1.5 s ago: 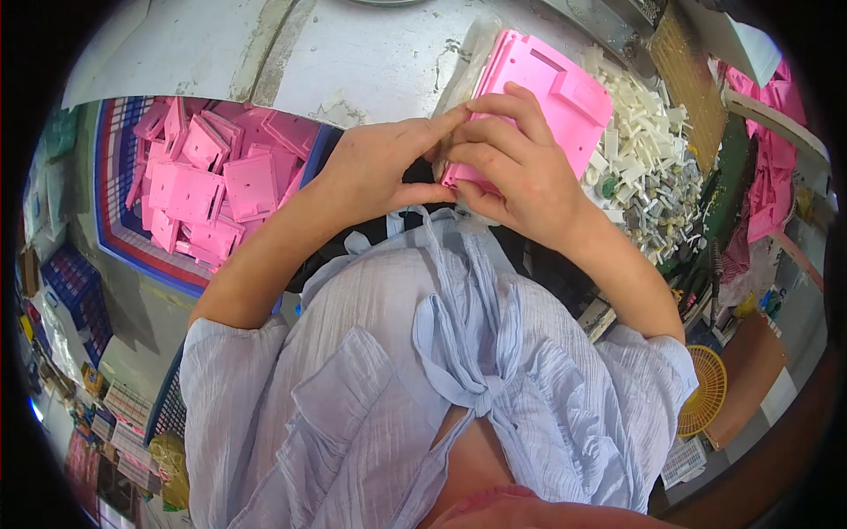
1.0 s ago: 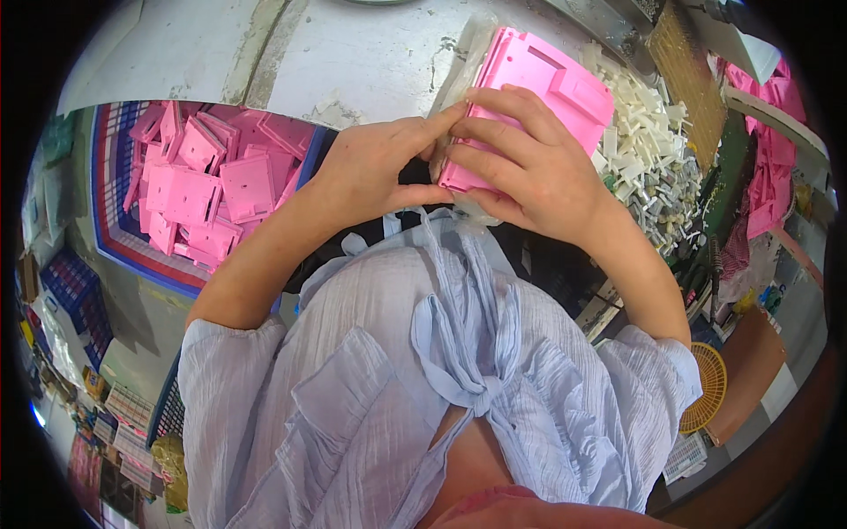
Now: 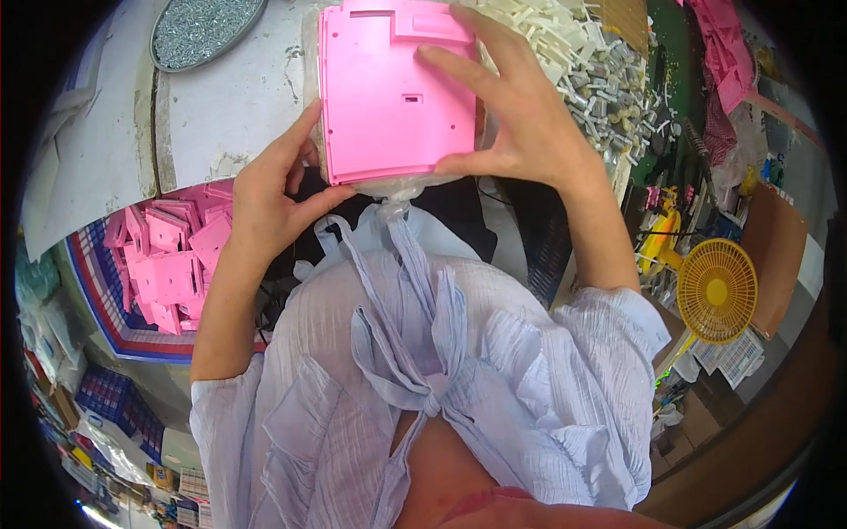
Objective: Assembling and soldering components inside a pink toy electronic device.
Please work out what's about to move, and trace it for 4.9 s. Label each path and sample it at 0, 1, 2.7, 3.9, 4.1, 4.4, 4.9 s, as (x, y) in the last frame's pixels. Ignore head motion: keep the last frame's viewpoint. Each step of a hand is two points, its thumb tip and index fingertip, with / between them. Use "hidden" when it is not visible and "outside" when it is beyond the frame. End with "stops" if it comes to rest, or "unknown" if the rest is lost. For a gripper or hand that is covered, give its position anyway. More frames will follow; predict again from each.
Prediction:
pink toy case with back cover: (400, 93) (400, 91) (381, 91) (394, 90) stops
left hand: (347, 192)/(320, 101) (345, 189)/(321, 101) (323, 159)/(294, 103) (258, 83)/(259, 60) (231, 37)/(235, 15) (204, 29)/(195, 30) (273, 28)/(261, 32)
right hand: (438, 160)/(429, 40) (445, 155)/(432, 54) (443, 161)/(459, 96) (337, 153)/(298, 121) (343, 150)/(299, 113) (315, 50)/(291, 25) outside

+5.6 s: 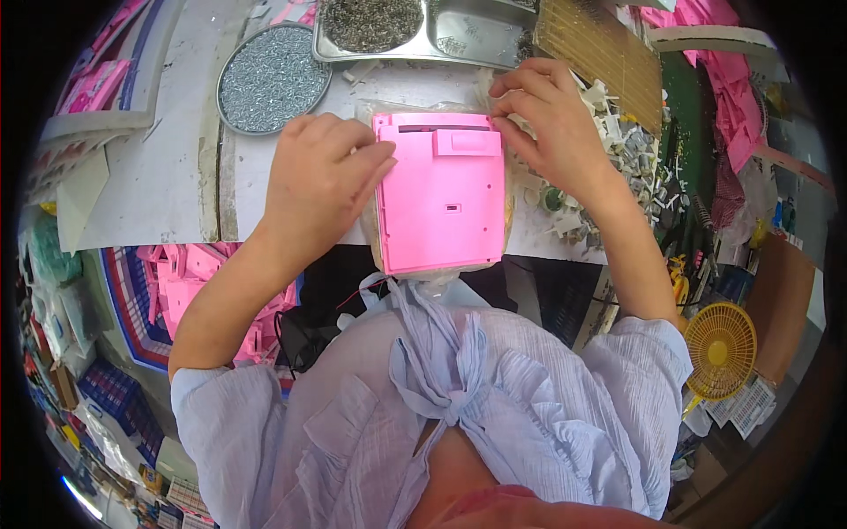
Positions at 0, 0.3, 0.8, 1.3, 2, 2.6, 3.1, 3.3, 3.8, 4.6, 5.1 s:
gray electric screwdriver: hidden hidden hidden hidden hidden hidden hidden (692, 310) (690, 328) (702, 333) (700, 348)
left hand: (378, 157)/(381, 148) (264, 83)/(259, 79) (269, 75)/(261, 78) (359, 114)/(356, 106) (472, 190)/(480, 181) (275, 82)/(265, 78) (323, 102)/(319, 89) (444, 242)/(455, 230) (459, 255)/(465, 247) (463, 244)/(468, 241) (465, 257)/(473, 250)
right hand: (501, 122)/(503, 113) (500, 119)/(500, 108) (289, 72)/(294, 66) (401, 51)/(401, 27) (495, 239)/(501, 227) (565, 135)/(560, 111) unknown

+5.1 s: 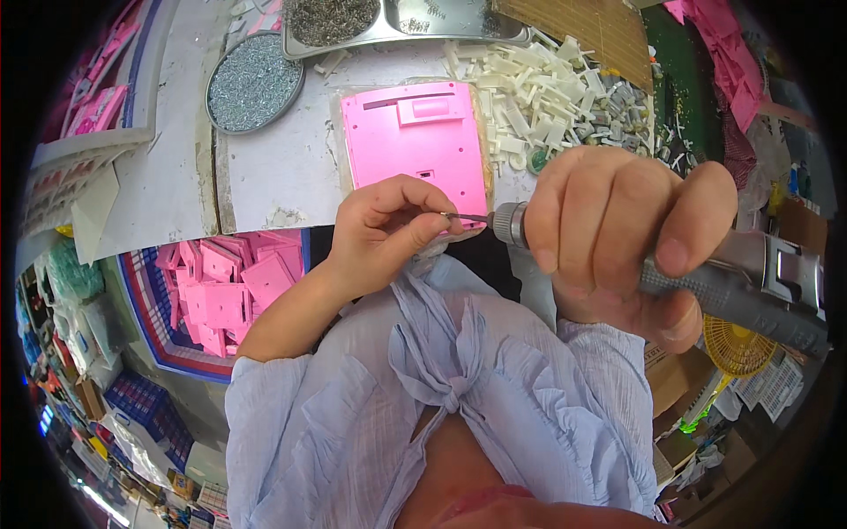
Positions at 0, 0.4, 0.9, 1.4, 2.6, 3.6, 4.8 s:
gray electric screwdriver: (688, 268) (655, 259) (619, 270) (637, 171) (585, 8) (340, 31) (421, 32)
left hand: (438, 220)/(446, 212) (416, 182)/(412, 169) (422, 187)/(417, 172) (424, 191)/(414, 179) (425, 188)/(416, 174) (363, 153)/(348, 140) (267, 80)/(258, 83)
right hand: (679, 343)/(681, 257) (589, 285)/(588, 228) (511, 269)/(533, 247) (510, 183)/(531, 168) (555, 44)/outside (331, 100)/(324, 53) (309, 88)/(353, 76)

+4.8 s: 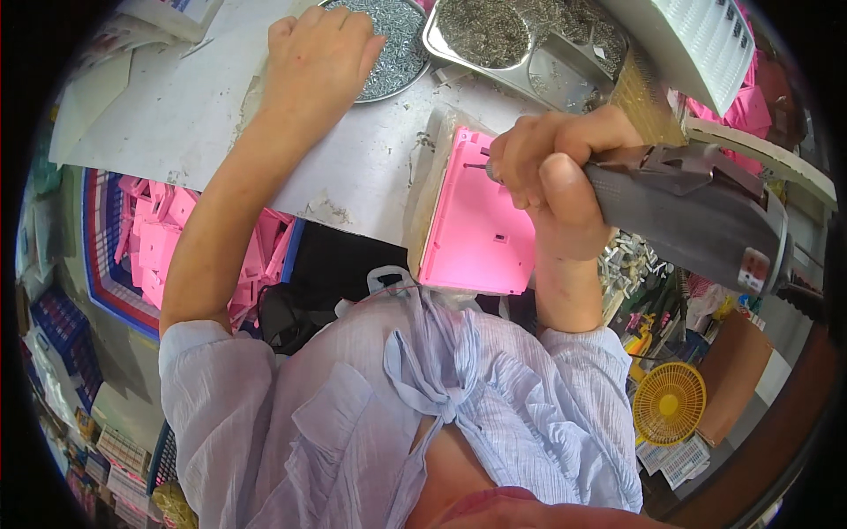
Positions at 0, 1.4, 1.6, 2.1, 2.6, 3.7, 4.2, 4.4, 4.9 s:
pink toy case with back cover: (487, 216) (487, 216) (487, 216) (487, 216) (487, 216) (487, 216) (497, 216) (210, 208) hidden
gray electric screwdriver: (655, 205) (626, 303) (588, 332) (645, 350) (592, 385) (675, 291) (707, 351) (725, 331) (750, 48)
left hand: (370, 47)/(357, 44) (373, 72)/(361, 67) (368, 59)/(355, 56) (430, 239)/(437, 231) (428, 265)/(466, 242) (472, 250)/(504, 223) (483, 175)/(500, 136) (190, 224)/(172, 213) (127, 205)/(106, 233)
right hand: (525, 149)/(551, 157) (513, 309)/(526, 258) (445, 294)/(474, 275) (599, 412)/(593, 338) (498, 391)/(512, 347) (625, 261)/(623, 245) (691, 352)/(693, 310) (711, 330)/(714, 293) (655, 215)/(706, 183)

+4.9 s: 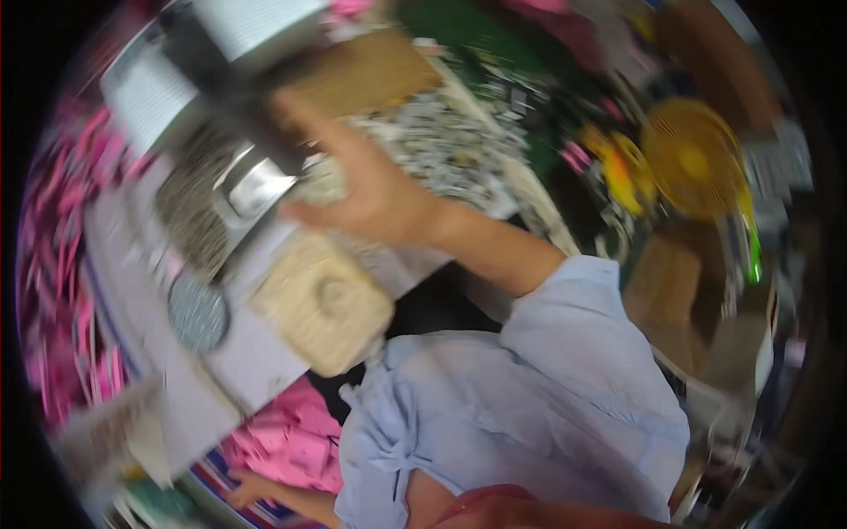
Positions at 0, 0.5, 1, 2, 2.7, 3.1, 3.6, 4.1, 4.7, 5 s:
open pink toy housing with circuit board: hidden hidden hidden (63, 389) (311, 309) (309, 312) stops
left hand: (231, 487)/(236, 511) (98, 368)/(76, 367) (90, 224)/(83, 229) (81, 425)/(74, 418) (323, 387)/(318, 375) (344, 384)/(328, 371) (378, 331)/(339, 294) (355, 381)/(350, 366) (353, 409)/(346, 397) (350, 381)/(336, 374)
right hand: (279, 214)/(272, 125) (567, 227)/(583, 194) (564, 216)/(576, 185) (607, 212)/(607, 199) (328, 278)/(318, 257) (334, 274)/(316, 248) (400, 292)/(373, 286) (363, 347)/(339, 337) (350, 375)/(342, 365) (327, 299)/(320, 288)

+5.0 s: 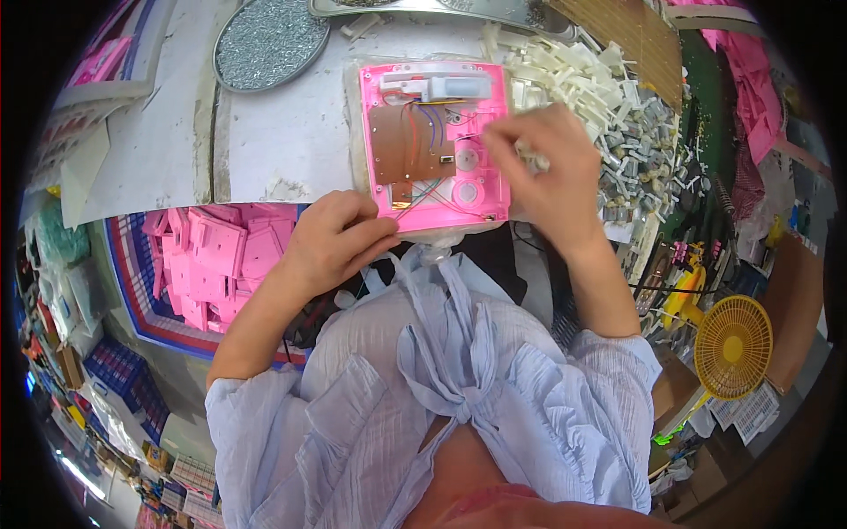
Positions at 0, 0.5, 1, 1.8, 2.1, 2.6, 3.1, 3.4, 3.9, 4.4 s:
small round black speaker: hidden hidden hidden hidden hidden hidden hidden hidden outside (476, 200)
right hand: (475, 155)/(482, 139) (469, 145)/(472, 134) (467, 129)/(468, 120) (496, 144)/(467, 127) (484, 156)/(468, 139) (481, 156)/(464, 134) outside unknown

